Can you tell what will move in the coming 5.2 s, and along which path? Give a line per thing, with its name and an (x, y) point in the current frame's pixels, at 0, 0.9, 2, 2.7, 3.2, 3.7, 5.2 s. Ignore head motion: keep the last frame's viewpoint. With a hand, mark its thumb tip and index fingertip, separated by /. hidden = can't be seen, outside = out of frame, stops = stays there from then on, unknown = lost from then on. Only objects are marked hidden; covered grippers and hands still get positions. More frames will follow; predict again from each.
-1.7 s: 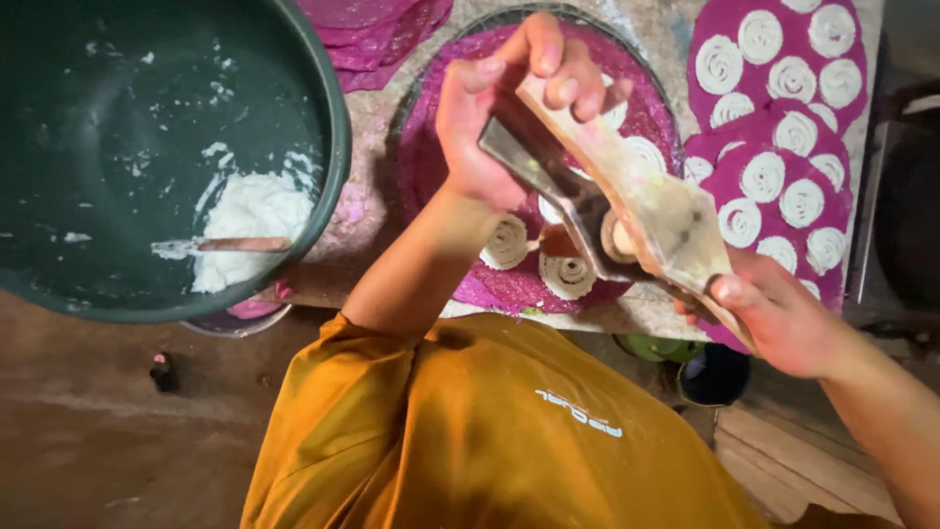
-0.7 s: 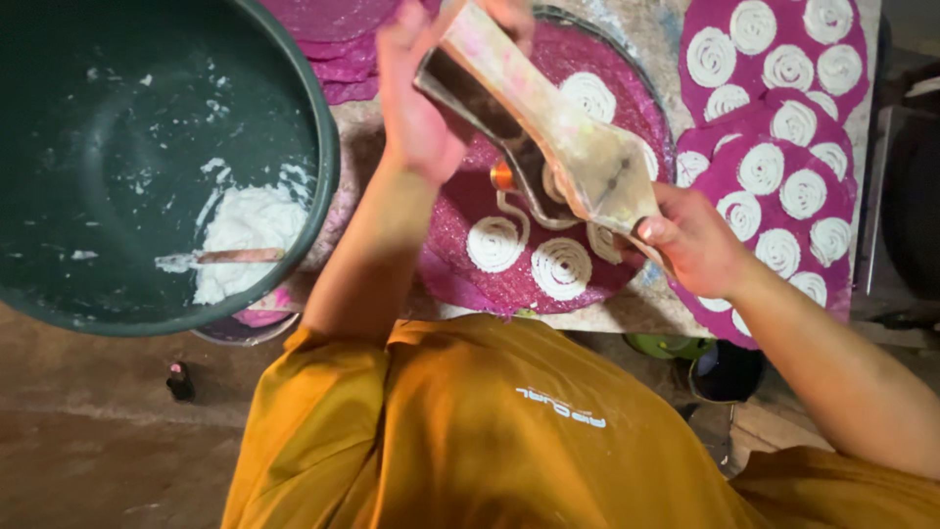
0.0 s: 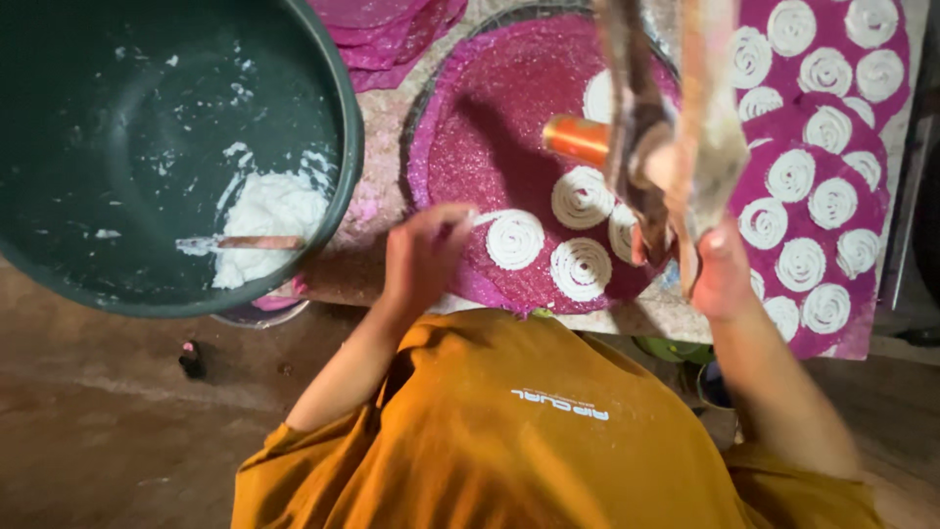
wooden dough press with copper nozzle: (668, 159) (697, 218) (475, 157) (466, 132) (474, 119) (495, 105) (538, 144)
left hand: (465, 224)/(467, 209) (512, 276)/(505, 269) (314, 81)/(362, 96) (271, 34)/(335, 51) (274, 7)/(340, 29) outside/(371, 15) (351, 27)/(428, 34)
right hand: (718, 238)/(647, 204) (730, 304)/(662, 256) (535, 184)/(540, 197) (538, 155)/(544, 173) (546, 144)/(554, 160) (566, 127)/(575, 160) (618, 183)/(601, 211)

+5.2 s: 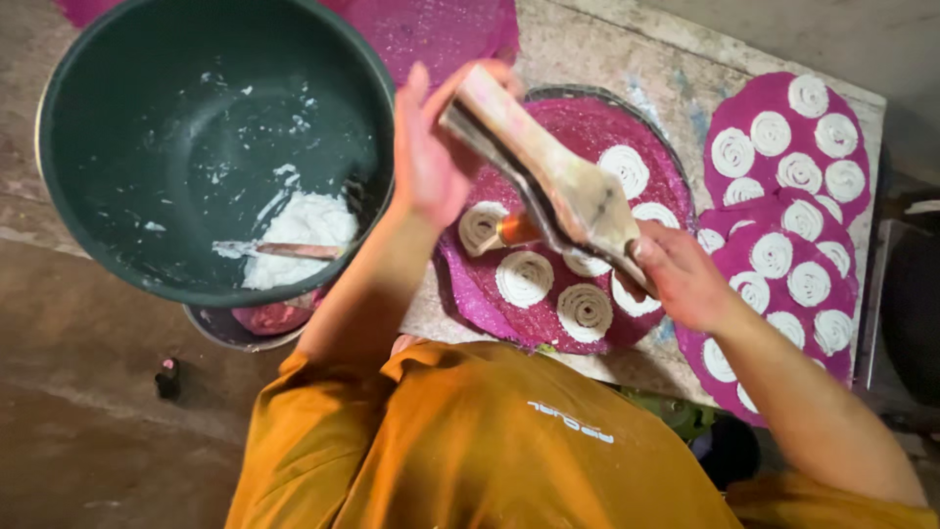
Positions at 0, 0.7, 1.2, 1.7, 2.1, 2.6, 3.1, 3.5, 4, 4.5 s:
wooden dough press with copper nozzle: (570, 198) (655, 224) (689, 259) (694, 257) (694, 256) (682, 249) (682, 248) (651, 221) (394, 513) (132, 495)
round tray lined with pink mesh: (562, 220) (562, 220) (562, 220) (562, 220) (562, 220) (562, 220) (562, 220) (541, 228) (534, 223) (534, 223)
left hand: (426, 84)/(489, 97) (506, 234)/(510, 181) (481, 205)/(492, 177) (500, 209)/(505, 207) (488, 199)/(488, 197) (473, 219)/(492, 214) (434, 248)/(454, 221) (448, 248)/(459, 191) (374, 472)/(393, 456) (135, 474)/(167, 429)
right hand: (637, 240)/(616, 265) (683, 284)/(633, 280) (706, 315)/(652, 308) (711, 311)/(663, 296) (708, 313)/(662, 301) (697, 307)/(649, 301) (697, 306)/(648, 300) (646, 290)/(634, 267) outside/(460, 432) outside/(189, 516)

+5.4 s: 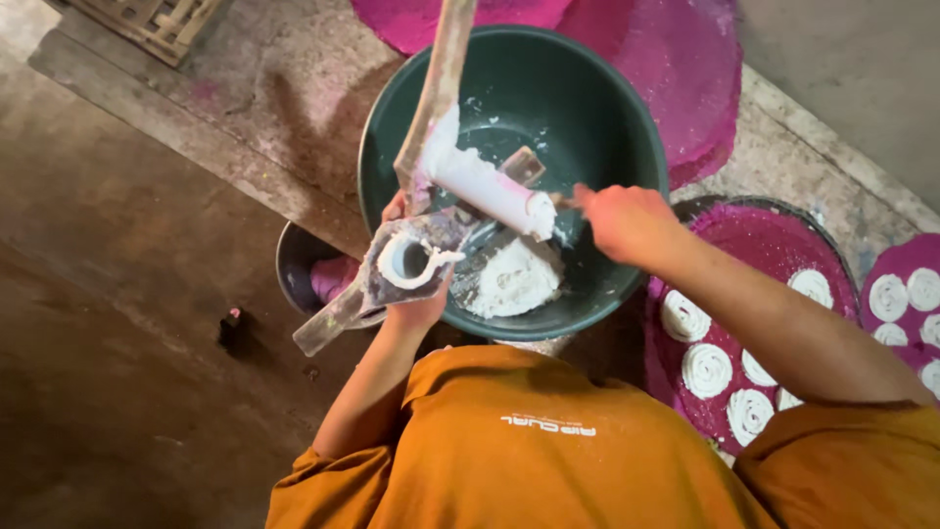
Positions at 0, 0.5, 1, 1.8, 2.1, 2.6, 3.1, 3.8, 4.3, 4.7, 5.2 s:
wooden dough press with copper nozzle: (433, 228) (427, 236) (431, 235) (435, 230) (434, 213) (493, 227) (478, 220) (468, 217) (392, 160) (413, 150) (368, 96)
wooden dough spatula: (561, 203) (565, 227) hidden hidden hidden (596, 230) (548, 255) (548, 224) (542, 193) (499, 214) (486, 227)
left hand: (458, 253)/(422, 210) (445, 249)/(413, 202) (459, 252)/(415, 203) (434, 231)/(421, 193) (462, 226)/(429, 180) (506, 259)/(491, 192) (510, 251)/(505, 204) (485, 233)/(464, 161) (426, 168)/(401, 127) (448, 167)/(413, 108) (396, 123)/(354, 82)
right hand: (592, 224)/(574, 209) (589, 234)/(574, 221) (561, 246)/(555, 234) (533, 251)/(521, 243) (540, 302)/(515, 288) (645, 245)/(620, 237) (645, 313)/(622, 290) (674, 283)/(639, 252) (629, 260)/(586, 219) (544, 250)/(530, 213) (530, 266)/(506, 233)

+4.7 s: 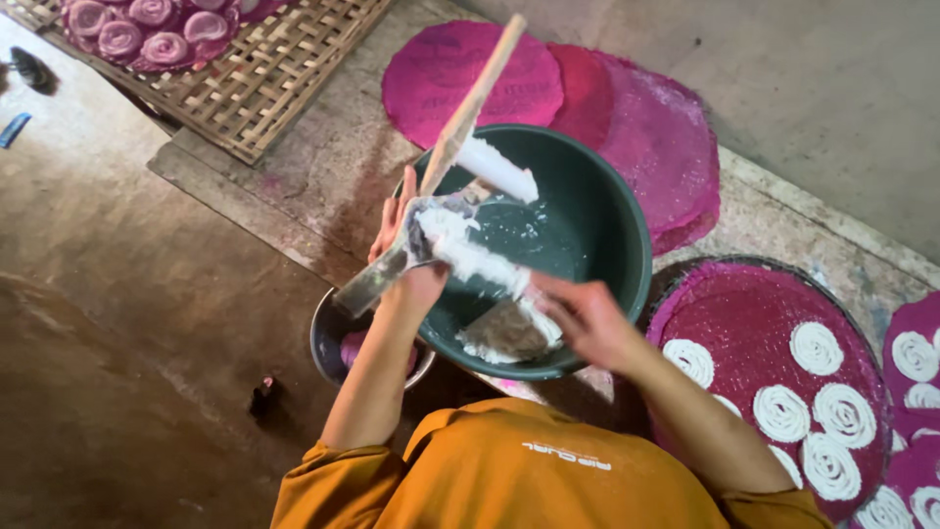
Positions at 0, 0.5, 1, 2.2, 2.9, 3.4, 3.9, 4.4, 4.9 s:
wooden dough press with copper nozzle: (429, 217) (395, 179) (702, 349) (862, 447) (851, 416) (850, 393) (844, 368) (878, 366) (861, 375)
wooden dough spatula: (507, 275) (497, 288) (525, 325) stops
round tray lined with pink mesh: (767, 385) (767, 385) (767, 385) (691, 361) (799, 349) stops
left hand: (457, 230)/(429, 186) (417, 200)/(384, 170) (674, 394)/(693, 339) (649, 271)/(648, 248) (772, 326)/(778, 303) (798, 280)/(829, 282) (786, 260)/(813, 266) (826, 253)/(863, 263) (754, 380)/(756, 351)
right hand: (542, 300)/(529, 268) (534, 318)/(512, 289) (887, 329)/(801, 251) outside/(825, 480) outside/(835, 461) (906, 451)/(846, 471) (890, 432)/(843, 463) (923, 436)/(865, 464) (924, 436)/(860, 438)

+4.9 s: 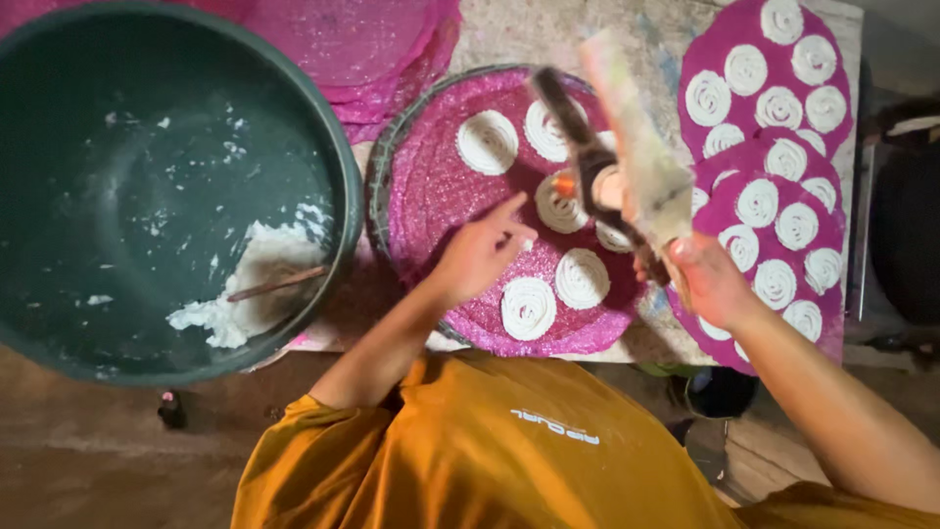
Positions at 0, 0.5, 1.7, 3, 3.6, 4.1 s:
wooden dough press with copper nozzle: (624, 184) (672, 173) (558, 185) (588, 205) (601, 205) (634, 179)
left hand: (518, 239)/(519, 200) (283, 227)/(309, 230) (436, 84)/(473, 89) (448, 92)/(492, 94) (470, 73)/(507, 78) (533, 165)/(565, 140)
right hand: (677, 237)/(638, 249) (728, 239)/(665, 220) (623, 230)/(613, 266) (665, 236)/(640, 275) (671, 229)/(650, 272) (702, 232)/(667, 251)

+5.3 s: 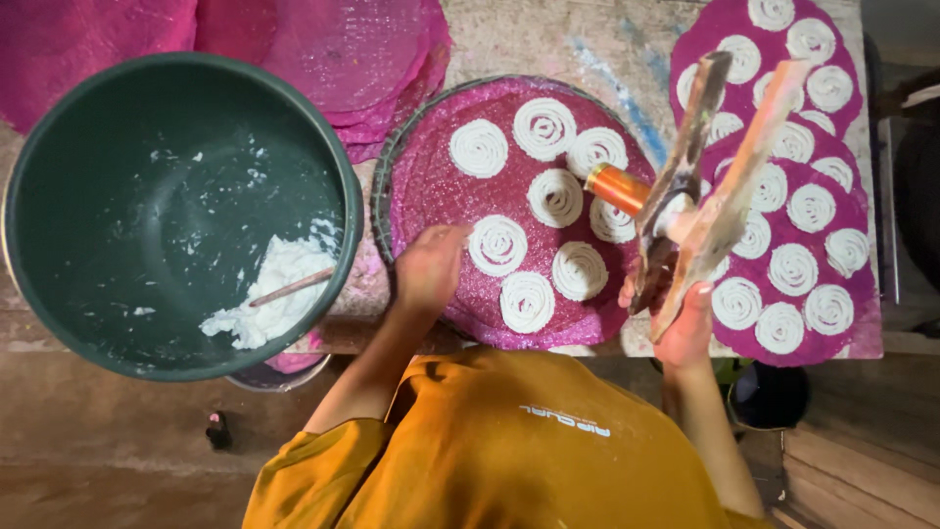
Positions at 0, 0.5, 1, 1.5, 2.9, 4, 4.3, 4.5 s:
wooden dough press with copper nozzle: (687, 217) (701, 223) (614, 186) (502, 197) (479, 180) (512, 170) (478, 207) (527, 211)
left hand: (456, 245)/(466, 229) (430, 241)/(439, 217) (409, 267)/(393, 228) (365, 121)/(404, 139) (331, 95)/(375, 115) (384, 88)/(418, 102) (343, 125)/(378, 145) (395, 131)/(427, 149)
right hand: (715, 287)/(645, 258) (728, 289)/(653, 263) (663, 233)/(605, 239) (566, 214)/(574, 245) (540, 202)/(546, 213) (568, 189)/(579, 210) (540, 221)/(548, 246) (589, 231)/(583, 241)

